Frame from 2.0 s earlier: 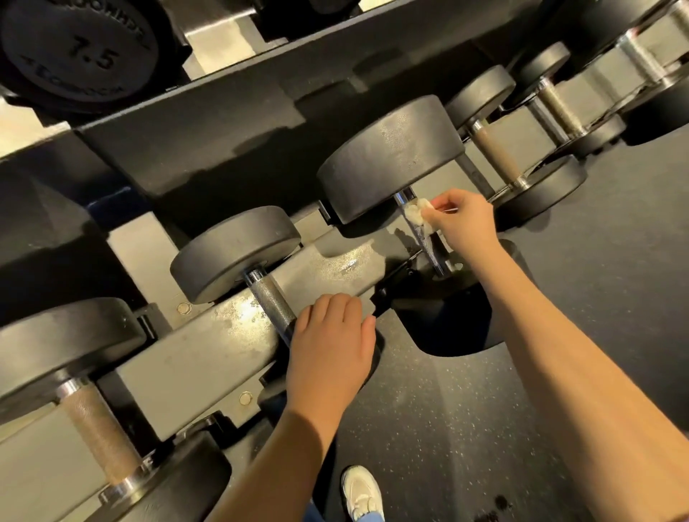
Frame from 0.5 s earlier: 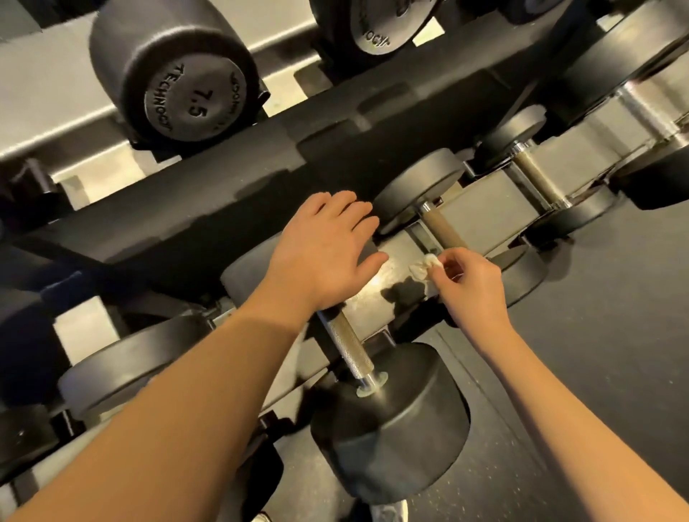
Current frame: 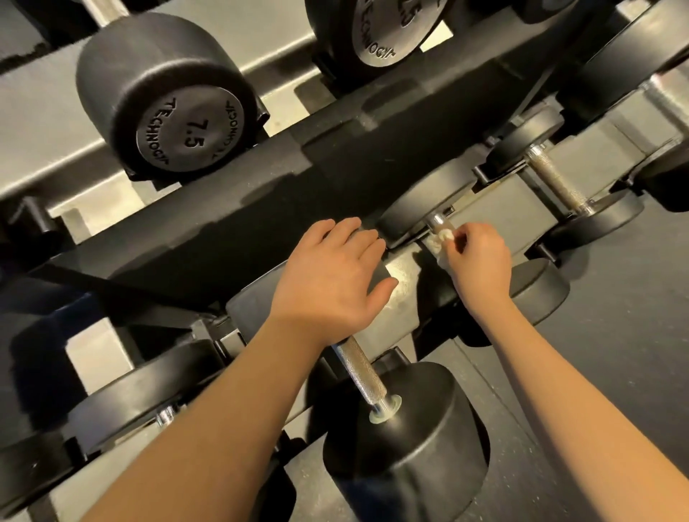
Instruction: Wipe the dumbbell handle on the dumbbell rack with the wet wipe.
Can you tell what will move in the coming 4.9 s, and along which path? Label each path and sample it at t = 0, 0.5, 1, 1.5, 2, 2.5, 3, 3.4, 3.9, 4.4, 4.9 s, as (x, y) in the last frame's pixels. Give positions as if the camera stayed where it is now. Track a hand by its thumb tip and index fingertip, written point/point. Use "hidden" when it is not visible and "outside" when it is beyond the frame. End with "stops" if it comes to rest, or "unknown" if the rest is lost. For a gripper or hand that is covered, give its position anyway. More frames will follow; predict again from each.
crumpled white wet wipe: (445, 243) (452, 251) (450, 242) (477, 273) (458, 251) (437, 228) (440, 230) (311, 106) (112, 14) (115, 19) outside
left hand: (389, 272)/(373, 243) (387, 270)/(373, 242) (388, 270)/(373, 244) (387, 268)/(372, 245) (385, 268)/(372, 248) (382, 265)/(370, 247) (375, 260)/(368, 245) (163, 110)/(160, 61) (41, 71)/outside (70, 60)/(50, 59) (68, 61)/(26, 45)
right hand: (451, 234)/(456, 239) (467, 250)/(466, 243) (468, 241)/(463, 235) (490, 267)/(494, 268) (471, 245)/(473, 245) (444, 213)/(447, 218) (452, 215)/(458, 218) (324, 80)/(329, 81) outside outside outside

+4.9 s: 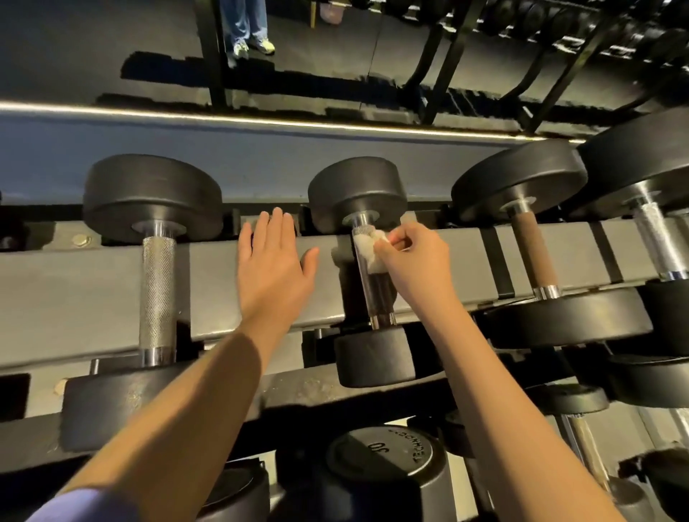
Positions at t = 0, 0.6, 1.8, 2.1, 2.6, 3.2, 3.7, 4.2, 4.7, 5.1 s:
crumpled white wet wipe: (372, 248) (377, 273) (371, 303) (366, 245) (374, 258) (497, 259) (529, 224) (533, 251) (532, 281) (519, 219)
left hand: (309, 246)/(282, 214) (308, 246)/(281, 218) (309, 247)/(283, 227) (308, 247)/(285, 226) (308, 248)/(288, 230) (429, 247)/(429, 209) (431, 276)/(421, 243) (432, 275)/(421, 243) (425, 274)/(415, 245) (416, 272)/(406, 246)
right hand: (381, 238)/(384, 245) (380, 258)/(383, 263) (369, 289)/(378, 285) (372, 237)/(376, 241) (375, 251)/(381, 255) (501, 248)/(502, 262) (537, 228)/(544, 223) (539, 245)/(545, 241) (539, 266)/(547, 268) (524, 217)/(531, 215)

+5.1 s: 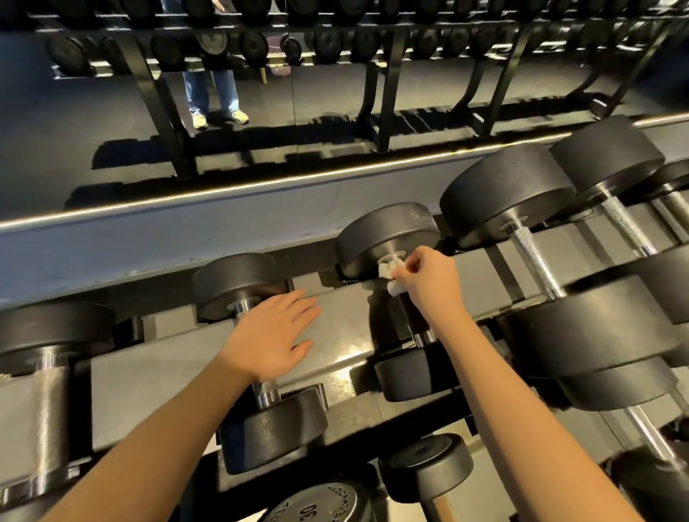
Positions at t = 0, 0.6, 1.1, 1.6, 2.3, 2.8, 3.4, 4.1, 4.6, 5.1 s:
crumpled white wet wipe: (392, 272) (396, 288) (429, 297) (490, 281) (548, 245) (541, 255) (540, 249) (534, 239) (537, 246) (552, 261)
left hand: (308, 338)/(306, 311) (304, 339)/(306, 314) (337, 324)/(336, 301) (489, 289)/(491, 259) (549, 230)/(544, 234) (548, 257)/(538, 248) (528, 258)/(535, 247) (533, 246)/(530, 245) (534, 249)/(531, 249) (549, 270)/(541, 273)
right hand: (394, 271)/(403, 266) (396, 276)/(406, 281) (441, 286)/(444, 295) (496, 280)/(486, 288) (608, 272)/(605, 260) (607, 273)/(604, 259) (605, 275)/(601, 265) stops

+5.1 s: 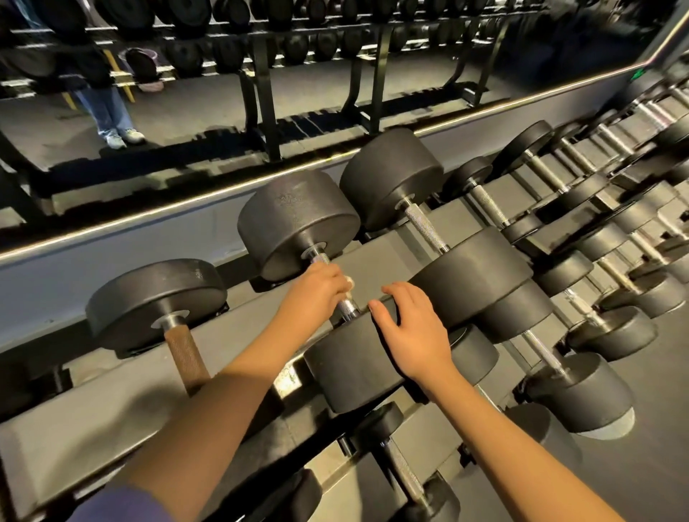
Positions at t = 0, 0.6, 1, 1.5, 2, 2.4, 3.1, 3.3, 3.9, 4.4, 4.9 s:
crumpled white wet wipe: (348, 285) (331, 270) (328, 263) (338, 271) (348, 287) (347, 288) (419, 214) (419, 203) (432, 223) (431, 219) (422, 209)
left hand: (344, 296)/(342, 299) (319, 290)/(323, 284) (322, 274)/(323, 269) (335, 269)/(336, 271) (344, 288)/(342, 290) (341, 293)/(339, 293) (414, 214)/(410, 225) (419, 204)/(414, 211) (427, 223)/(426, 226) (426, 218)/(423, 226) (405, 220)/(412, 210)
right hand: (371, 300)/(379, 289) (373, 299)/(380, 286) (373, 299)/(380, 287) (373, 300)/(380, 287) (373, 304)/(376, 288) (457, 266)/(464, 234) (465, 246)/(462, 224) (461, 247)/(462, 234) (462, 248)/(464, 235) (462, 248)/(463, 231) (468, 242)/(463, 230)

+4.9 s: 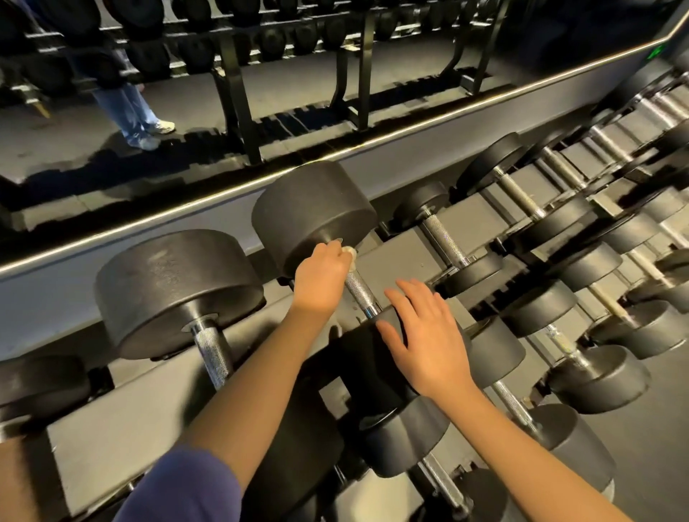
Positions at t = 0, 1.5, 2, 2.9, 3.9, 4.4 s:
crumpled white wet wipe: (349, 256) (371, 292) (375, 293) (429, 242) (460, 240) (443, 219)
left hand: (328, 271)/(338, 257) (356, 297)/(357, 299) (368, 291)/(370, 292) (430, 235)/(423, 238) (453, 242)/(455, 241) (434, 225)/(439, 216)
right hand: (380, 318)/(386, 292) (383, 318)/(409, 282) (388, 318)/(408, 282) (450, 269)/(481, 244) (451, 270)/(484, 235) (451, 269)/(484, 236)

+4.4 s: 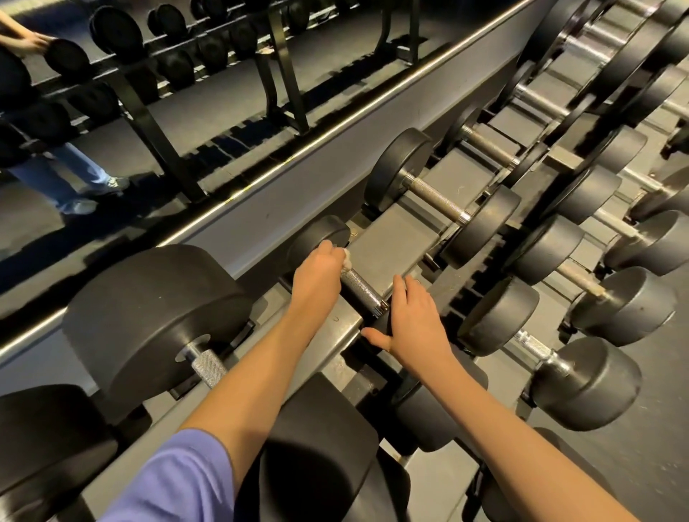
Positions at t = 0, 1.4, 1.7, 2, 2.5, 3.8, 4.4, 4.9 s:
crumpled white wet wipe: (344, 259) (374, 301) (373, 310) (421, 393) outside outside outside outside
left hand: (336, 270)/(340, 256) (363, 301)/(366, 304) (359, 311)/(362, 310) (406, 391)/(411, 387) outside outside outside outside
right hand: (360, 326)/(394, 272) (368, 343)/(401, 283) (413, 353)/(424, 319) (452, 405)/(460, 368) outside/(485, 513) outside outside outside

